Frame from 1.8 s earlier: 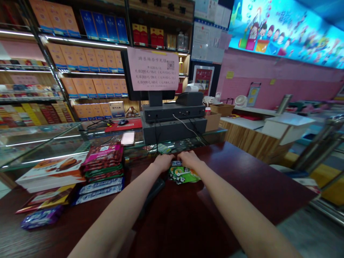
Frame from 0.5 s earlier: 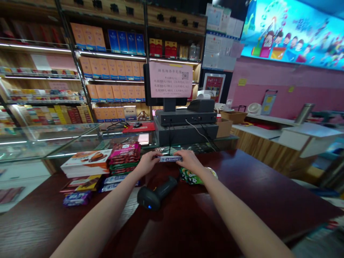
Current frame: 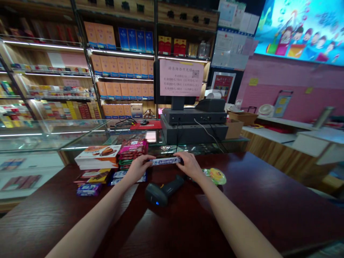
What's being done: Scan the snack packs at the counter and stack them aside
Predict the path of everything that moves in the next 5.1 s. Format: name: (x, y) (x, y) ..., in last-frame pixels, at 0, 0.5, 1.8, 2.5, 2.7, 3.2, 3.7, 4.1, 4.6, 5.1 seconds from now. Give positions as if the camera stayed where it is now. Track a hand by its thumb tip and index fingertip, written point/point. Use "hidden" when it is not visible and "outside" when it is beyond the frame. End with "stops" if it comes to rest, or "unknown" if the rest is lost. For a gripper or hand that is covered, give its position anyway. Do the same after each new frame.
blue and white candy stick pack: (165, 161) (157, 167) (152, 169) (152, 169) (152, 169) (152, 170) (150, 167) (141, 163) (140, 164) (138, 164)
left hand: (151, 163)/(155, 159) (142, 169)/(143, 163) (139, 170)/(140, 167) (141, 173)/(142, 164) (140, 172)/(141, 164) (139, 172)/(144, 164) (134, 170)/(139, 163) (126, 168)/(131, 160) (125, 168)/(129, 160) (124, 168)/(128, 161)
right hand: (179, 162)/(174, 157) (171, 167)/(167, 164) (168, 166)/(166, 169) (166, 165)/(164, 170) (166, 166)/(164, 170) (165, 166)/(163, 171) (166, 166)/(164, 165) (170, 179)/(166, 172) (173, 197)/(162, 179) (170, 197)/(157, 183)

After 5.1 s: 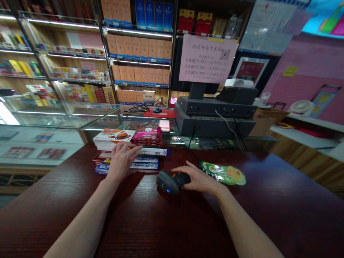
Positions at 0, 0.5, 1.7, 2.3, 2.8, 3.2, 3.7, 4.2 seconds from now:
blue and white candy stick pack: (152, 151) (151, 150) (149, 150) (151, 150) (160, 157) (165, 160) stops
black handheld barcode scanner: (173, 182) (175, 169) (174, 179) (175, 184) stops
left hand: (138, 153)/(142, 147) (135, 152)/(140, 145) (135, 152)/(139, 145) (136, 152)/(140, 145) (144, 156)/(149, 150) (151, 159)/(157, 153) (152, 160)/(158, 155) (153, 163)/(158, 157)
right hand: (183, 188)/(170, 172) (181, 178)/(175, 164) (183, 187)/(174, 173) (184, 193)/(173, 178) (182, 160)/(178, 159) (179, 160)/(174, 163) (180, 160)/(174, 162) (183, 158)/(177, 158)

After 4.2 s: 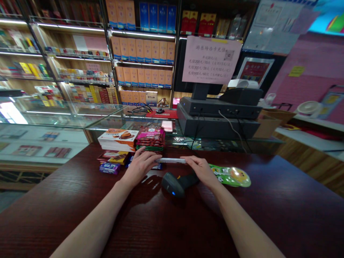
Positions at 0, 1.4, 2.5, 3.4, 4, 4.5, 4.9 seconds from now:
blue and white candy stick pack: (170, 161) (160, 160) (147, 164) stops
left hand: (156, 163)/(162, 157) (150, 161)/(153, 155) (133, 166)/(137, 162) (132, 166)/(137, 157) (137, 166)/(141, 157) (149, 165)/(150, 160) (156, 165)/(159, 161)
right hand: (186, 158)/(180, 158) (175, 165)/(172, 157) (160, 167)/(158, 163) (159, 168)/(158, 163) (164, 165)/(163, 163) (176, 163)/(174, 162) (190, 163)/(187, 162)

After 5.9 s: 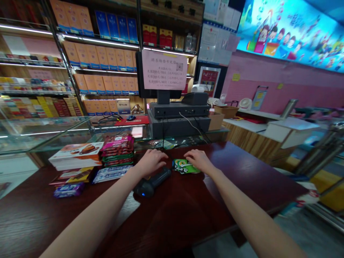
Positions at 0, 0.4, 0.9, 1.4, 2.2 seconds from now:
green and yellow snack pouch: (187, 166) (187, 166) (193, 164) (189, 162) (161, 155)
left hand: (166, 163)/(167, 160) (182, 174)/(182, 160) (184, 176)/(185, 156) (181, 171)/(182, 153) (150, 165)/(151, 150)
right hand: (187, 157)/(184, 158) (192, 157)/(190, 157) (197, 157)/(194, 158) (197, 152)/(193, 152) (169, 156)/(167, 146)

